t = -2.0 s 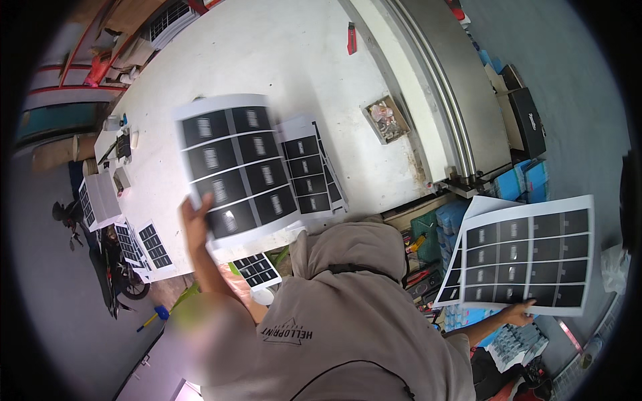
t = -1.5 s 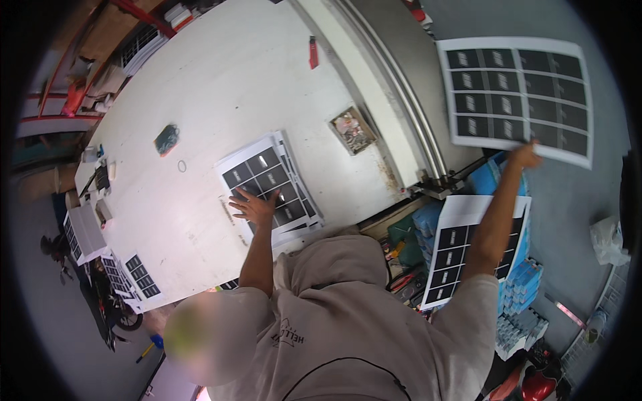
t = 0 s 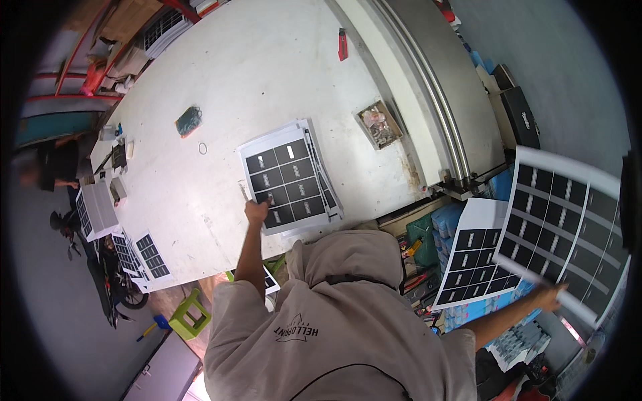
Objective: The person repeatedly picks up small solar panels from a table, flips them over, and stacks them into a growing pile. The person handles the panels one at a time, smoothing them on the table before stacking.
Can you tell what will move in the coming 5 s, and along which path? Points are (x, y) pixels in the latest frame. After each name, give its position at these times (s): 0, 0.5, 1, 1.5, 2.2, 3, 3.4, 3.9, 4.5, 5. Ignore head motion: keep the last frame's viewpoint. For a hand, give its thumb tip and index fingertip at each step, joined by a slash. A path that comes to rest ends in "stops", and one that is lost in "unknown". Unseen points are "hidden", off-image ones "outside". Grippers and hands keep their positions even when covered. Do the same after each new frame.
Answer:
white sheet with black printed panels: (286, 183) (301, 171) (301, 171) (301, 171) hidden hidden hidden hidden hidden hidden
white sheet with black printed panels: (562, 231) (495, 102) (382, 124) (209, 184) (285, 174) (263, 171) (263, 171) hidden hidden hidden
white sheet with black printed panels: (475, 261) (475, 261) (475, 261) (490, 266) (517, 93) (351, 121) (205, 181) (282, 169) (286, 163) (286, 163)
white sheet with black printed panels: hidden hidden hidden hidden (481, 259) (481, 259) (486, 260) (550, 260) (490, 86) (393, 112)
left hand: (269, 199)/(253, 201) (354, 141)/(338, 127) (329, 145)/(324, 143) (192, 216)/(184, 209) (296, 176)/(257, 165) (298, 147)/(296, 147) (186, 211)/(182, 204) (303, 168)/(280, 152) (373, 143)/(362, 128) (335, 132)/(334, 134)
right hand: (563, 280)/(557, 289) (500, 135)/(500, 139) (492, 272)/(486, 295) (502, 294)/(496, 310) (536, 133)/(536, 138) (496, 275)/(491, 288) (496, 278)/(492, 300) (551, 312)/(559, 316) (513, 122)/(513, 126) (501, 267)/(494, 279)

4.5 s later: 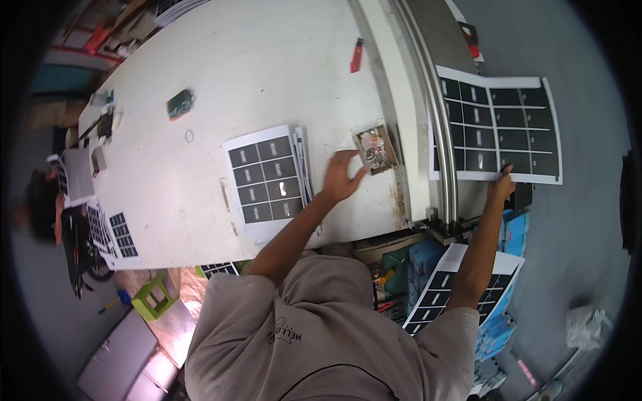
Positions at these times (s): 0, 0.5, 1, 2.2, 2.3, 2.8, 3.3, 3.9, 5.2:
white sheet with black printed panels: (496, 128) (391, 142) (213, 201) (269, 178) (268, 181) (268, 181) hidden hidden hidden
white sheet with black printed panels: (448, 296) (448, 296) (460, 304) (540, 142) (521, 127) (404, 121) (249, 167) (264, 178) (276, 175)
left hand: (363, 167)/(354, 150) (325, 153)/(323, 153) (189, 234)/(186, 221) (280, 170)/(255, 151) (294, 163)/(275, 142) (357, 136)/(353, 134) (204, 218)/(205, 204) (261, 203)/(242, 195) (225, 267)/(237, 254)
right hand: (509, 162)/(508, 165) (473, 299)/(465, 308) (468, 307)/(462, 324) (546, 185)/(543, 188) (527, 167)/(525, 169) (489, 228)/(496, 226) (332, 219)/(351, 198) (268, 169)/(279, 143) (298, 202)/(318, 172)

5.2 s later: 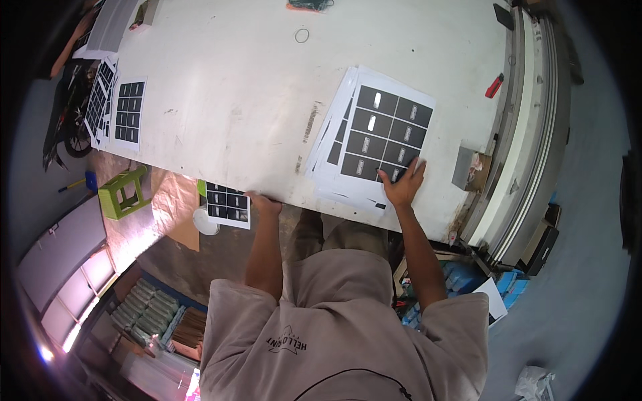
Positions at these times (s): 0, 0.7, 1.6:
left hand: (244, 193)/(261, 183) (300, 163)/(276, 160) (310, 163)/(293, 156)
right hand: (379, 170)/(415, 156) (398, 164)/(423, 152) (312, 118)/(313, 90)

